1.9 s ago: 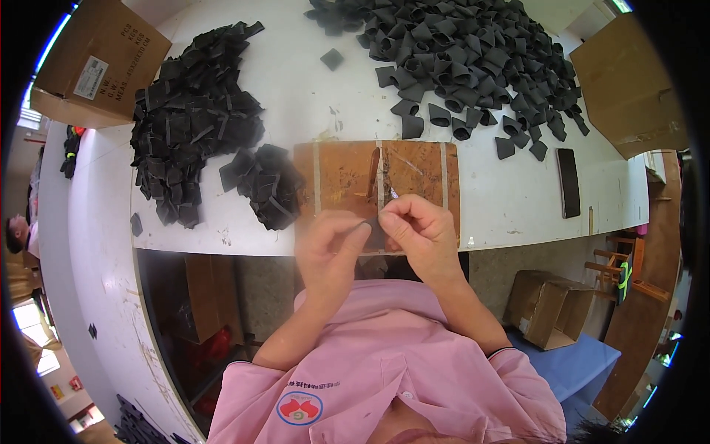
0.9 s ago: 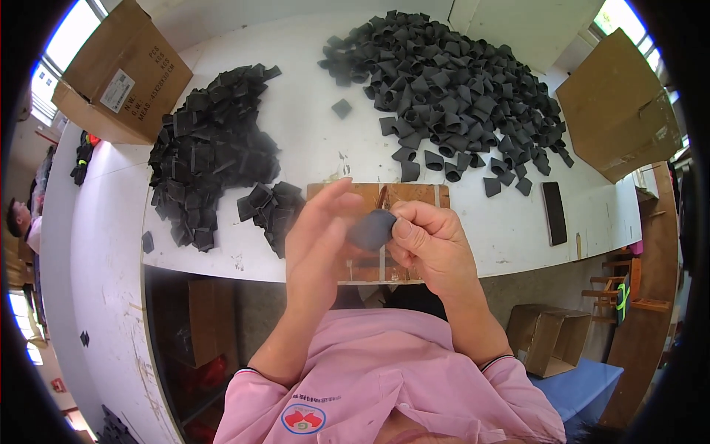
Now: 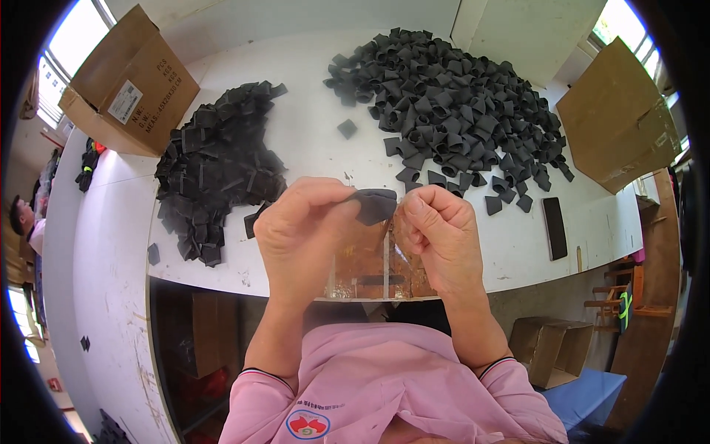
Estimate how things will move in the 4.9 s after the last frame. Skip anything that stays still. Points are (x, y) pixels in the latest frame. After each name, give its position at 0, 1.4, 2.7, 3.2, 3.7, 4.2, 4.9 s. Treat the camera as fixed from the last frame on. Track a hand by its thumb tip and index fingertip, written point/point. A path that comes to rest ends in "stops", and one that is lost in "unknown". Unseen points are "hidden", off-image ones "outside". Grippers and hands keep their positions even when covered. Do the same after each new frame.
black fabric sleeve: (374, 205) (391, 222) hidden hidden hidden hidden hidden
black fabric sleeve: hidden hidden (378, 261) (382, 267) (377, 261) (384, 263) (374, 230)
left hand: (349, 208)/(346, 196) (379, 219)/(381, 209) (366, 260)/(367, 261) (376, 264)/(376, 268) (377, 270)/(375, 270) (379, 270)/(377, 253) (357, 226)/(356, 199)
right hand: (412, 199)/(400, 209) (395, 221)/(395, 208) (393, 273)/(394, 269) (396, 278)/(395, 268) (385, 279)/(392, 262) (396, 259)/(395, 256) (390, 212)/(387, 228)

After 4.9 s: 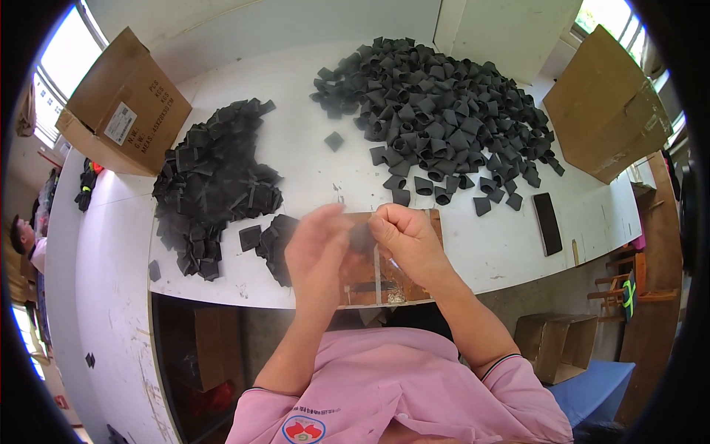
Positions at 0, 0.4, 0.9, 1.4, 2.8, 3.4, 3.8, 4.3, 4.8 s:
black fabric sleeve: (250, 238) (250, 238) (250, 238) (250, 238) (370, 270) (373, 260) (376, 270) (364, 242) (352, 231)
left hand: (344, 234)/(342, 208) (333, 219)/(339, 219) (329, 225)/(334, 217) (356, 237)/(352, 226) (352, 263)/(354, 265) (368, 268)/(366, 266) (368, 266)/(364, 255) (340, 227)/(349, 212) (331, 220)/(339, 217)
right hand: (375, 219)/(373, 234) (359, 248)/(373, 220) (371, 232)/(377, 222) (372, 240)/(377, 232) (387, 276)/(388, 264) (388, 267)/(388, 264) (395, 266)/(386, 270) (368, 216)/(370, 237) (358, 254)/(375, 223)

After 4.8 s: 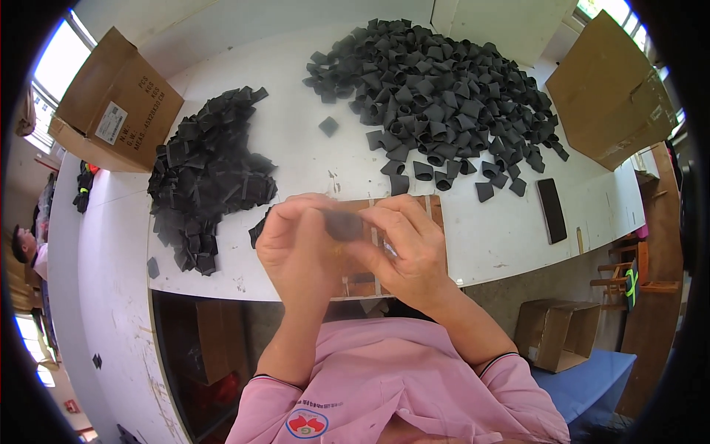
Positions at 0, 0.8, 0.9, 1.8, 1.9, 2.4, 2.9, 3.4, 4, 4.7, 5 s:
black fabric sleeve: hidden hidden hidden hidden hidden hidden (338, 257) (360, 257) (348, 218) (364, 218) (372, 220)
left hand: (320, 214)/(329, 211) (308, 228)/(315, 231) (315, 230)/(322, 231) (295, 251)/(281, 255) (295, 248)/(284, 255) (290, 248)/(285, 254) (327, 271)/(326, 266) (348, 265)/(338, 250) (319, 223)/(337, 199) (353, 217)/(358, 206) (354, 218)/(361, 207)
right hand: (351, 248)/(368, 215) (361, 233)/(365, 223) (362, 234)/(370, 227) (406, 218)/(392, 224) (387, 250)/(377, 257) (364, 281)/(364, 283) (338, 280)/(345, 264) (369, 257)/(372, 249) (362, 199)/(364, 222) (361, 230)/(373, 218) (360, 226)/(372, 219)

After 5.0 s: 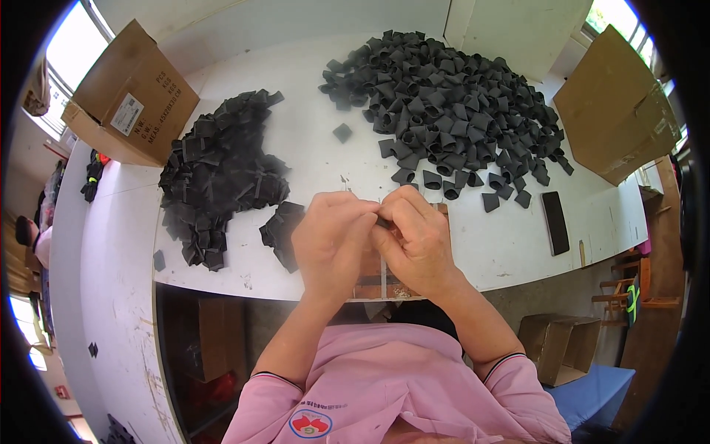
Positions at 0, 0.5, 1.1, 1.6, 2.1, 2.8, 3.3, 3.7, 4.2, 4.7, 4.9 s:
black fabric sleeve: (383, 221) (356, 218) (366, 215) (385, 238) (385, 255) hidden hidden hidden hidden hidden hidden
black fabric sleeve: hidden hidden hidden hidden hidden hidden (359, 259) (374, 266) (364, 229) (366, 225) (373, 228)
left hand: (366, 218)/(374, 208) (329, 215)/(338, 210) (350, 214)/(355, 204) (377, 259)/(368, 248) (381, 274)/(378, 272) (310, 253)/(309, 253) (353, 262)/(352, 262) (367, 265)/(364, 253) (338, 219)/(348, 204) (341, 219)/(344, 201) (372, 228)/(368, 204)
right hand: (371, 227)/(383, 220) (370, 228)/(378, 220) (368, 226)/(380, 225) (402, 242)/(390, 264) (398, 268)/(402, 261) (381, 272)/(382, 271) (370, 268)/(370, 263) (389, 262)/(382, 262) (375, 199)/(376, 226) (372, 212)/(370, 224) (381, 224)/(388, 209)

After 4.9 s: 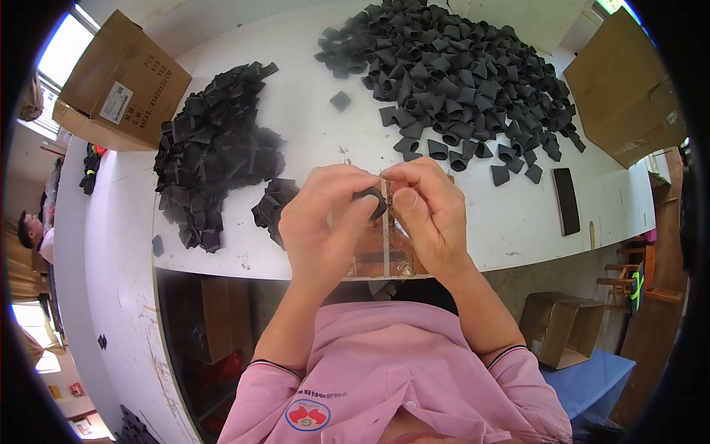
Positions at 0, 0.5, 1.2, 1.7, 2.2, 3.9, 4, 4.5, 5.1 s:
black fabric sleeve: (371, 202) (353, 198) hidden hidden hidden hidden hidden hidden hidden
black fabric sleeve: hidden hidden hidden hidden (364, 220) (366, 202) (366, 203) (343, 189) (421, 64)
left hand: (370, 203)/(364, 176) (319, 200)/(328, 191) (310, 219)/(297, 208) (302, 206)/(301, 207) (357, 234)/(355, 234) (343, 192)/(334, 165) (357, 192)/(349, 160) (307, 190)/(321, 181) (299, 190)/(297, 183)
right hand: (379, 198)/(388, 181) (375, 208)/(383, 198) (418, 163)/(407, 171) (373, 247)/(373, 247) (376, 236)/(377, 235) (376, 186)/(372, 199) (380, 200)/(389, 181) (370, 200)/(376, 187) (426, 112)/(417, 110)

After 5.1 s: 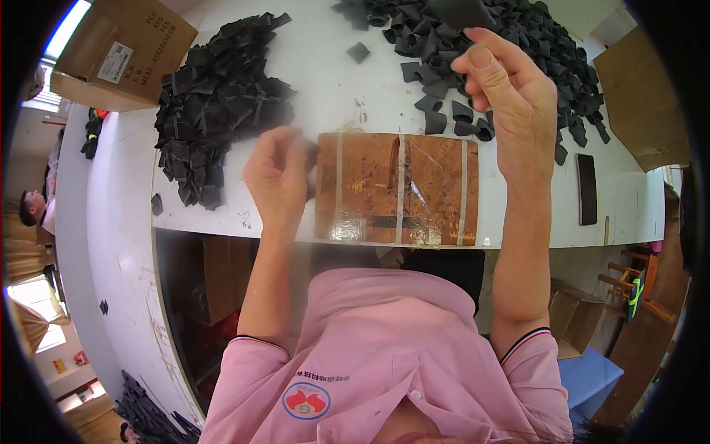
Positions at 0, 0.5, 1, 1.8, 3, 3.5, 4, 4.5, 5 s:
black fabric sleeve: hidden hidden (409, 192) (396, 191) (384, 161) (371, 148) (384, 158) (418, 112) hidden
left hand: (307, 144)/(305, 137) (311, 150)/(307, 150) (363, 209)/(356, 190) (383, 202)/(379, 193) (349, 153)/(362, 133) (344, 148)/(354, 134) (367, 152)/(370, 133) (297, 165)/(290, 154) (290, 179)/(289, 177)
right hand: (464, 66)/(452, 63) (407, 198)/(405, 201) (409, 190)/(396, 189) (408, 198)/(412, 188) (394, 125)/(392, 162) (382, 171)/(399, 147) (405, 171)/(409, 149) (431, 123)/(428, 121) (377, 211)/(376, 217)

